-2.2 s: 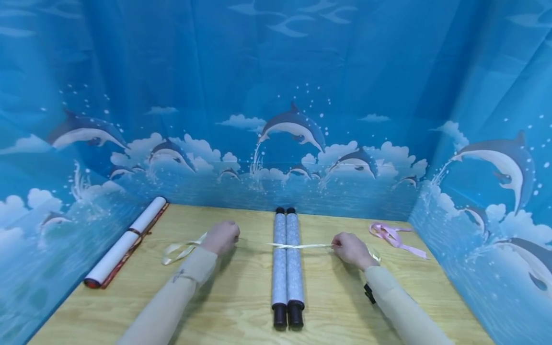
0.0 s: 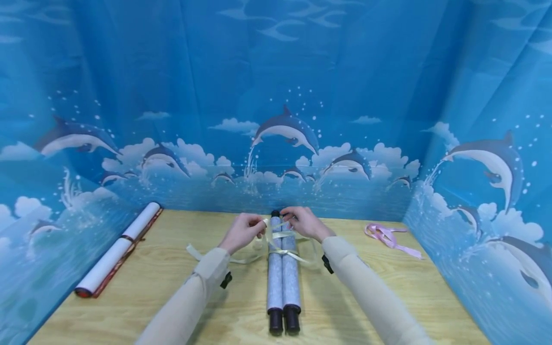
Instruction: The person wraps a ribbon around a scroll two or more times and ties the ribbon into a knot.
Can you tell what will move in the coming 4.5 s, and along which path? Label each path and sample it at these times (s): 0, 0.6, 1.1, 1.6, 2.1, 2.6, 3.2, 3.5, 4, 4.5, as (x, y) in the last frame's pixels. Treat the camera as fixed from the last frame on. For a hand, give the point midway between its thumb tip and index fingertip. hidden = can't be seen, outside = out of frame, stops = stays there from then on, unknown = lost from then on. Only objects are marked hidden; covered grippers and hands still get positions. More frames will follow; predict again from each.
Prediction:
left hand: (265, 227) (266, 228) (269, 226) (269, 224) (256, 236) (254, 233) (238, 198) (229, 200) (264, 218) (299, 236)
right hand: (284, 215) (276, 219) (269, 223) (270, 221) (272, 216) (274, 216) (276, 216) (278, 216) (279, 213) (281, 212)

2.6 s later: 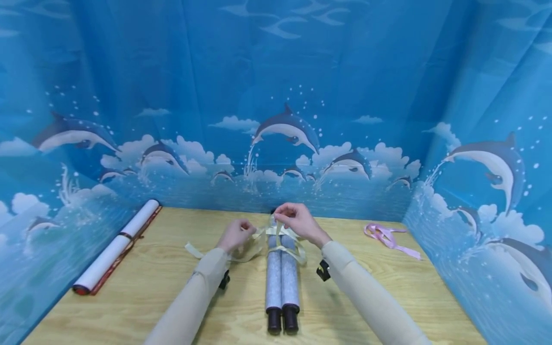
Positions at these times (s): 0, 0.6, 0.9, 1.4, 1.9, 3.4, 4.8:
left hand: (253, 232) (237, 197) (229, 199) (264, 217) (298, 236) (277, 221) (270, 222)
right hand: (274, 215) (276, 216) (277, 215) (278, 213) (281, 211) (277, 218) (314, 266)

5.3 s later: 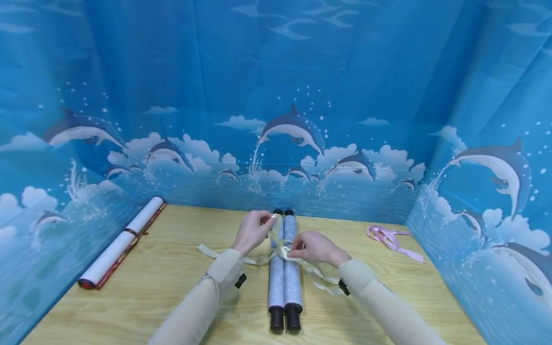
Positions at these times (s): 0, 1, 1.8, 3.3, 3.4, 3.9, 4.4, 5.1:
right hand: (291, 257) (289, 255) (284, 256) (287, 253) (285, 251) stops

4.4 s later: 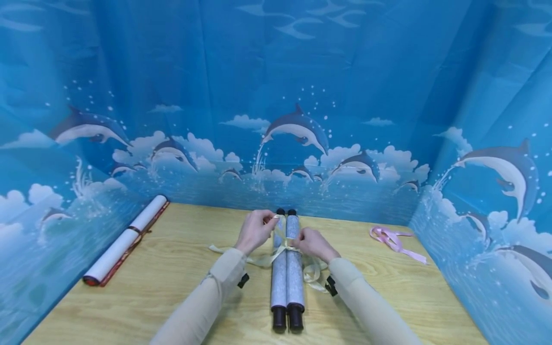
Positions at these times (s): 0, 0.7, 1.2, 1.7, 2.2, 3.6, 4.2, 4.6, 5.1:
cream ribbon: (285, 247) (286, 245) (287, 244) (293, 238) (291, 239) (291, 245) stops
left hand: (278, 219) (278, 219) (274, 226) (259, 238) (248, 240) (231, 246) (229, 245) (239, 234) (254, 238)
right hand: (294, 247) (291, 249) (294, 244) (305, 234) (314, 229) (327, 240) (330, 248) (322, 243) (307, 244)

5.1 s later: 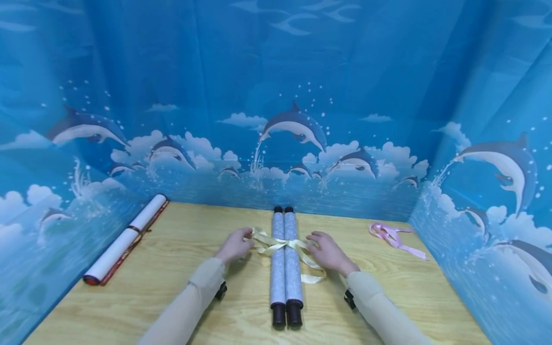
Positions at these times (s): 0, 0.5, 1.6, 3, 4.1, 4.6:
blue-gray double scroll with black ends: (285, 263) (285, 263) (283, 263) (266, 262) (239, 259) (214, 256)
cream ribbon: (287, 243) (287, 243) (284, 243) (273, 244) (249, 242) (225, 239)
left hand: (253, 236) (264, 240) (285, 255) (267, 256) (238, 252) (213, 248)
right hand: (306, 242) (297, 253) (295, 258) (285, 253) (302, 246) (311, 243)

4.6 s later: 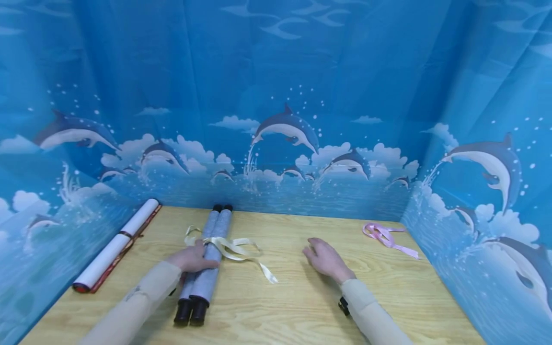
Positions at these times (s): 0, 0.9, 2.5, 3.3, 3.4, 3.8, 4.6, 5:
blue-gray double scroll with black ends: (208, 260) hidden (145, 253) stops
cream ribbon: (218, 242) hidden (159, 240) (153, 238) stops
pink ribbon: (383, 236) (383, 236) (383, 236) (383, 236) (383, 236) (383, 236) (372, 230) (366, 230)
right hand: (306, 245) (323, 244) (326, 246) (345, 243) (350, 242) (361, 242) (365, 244) (351, 228)

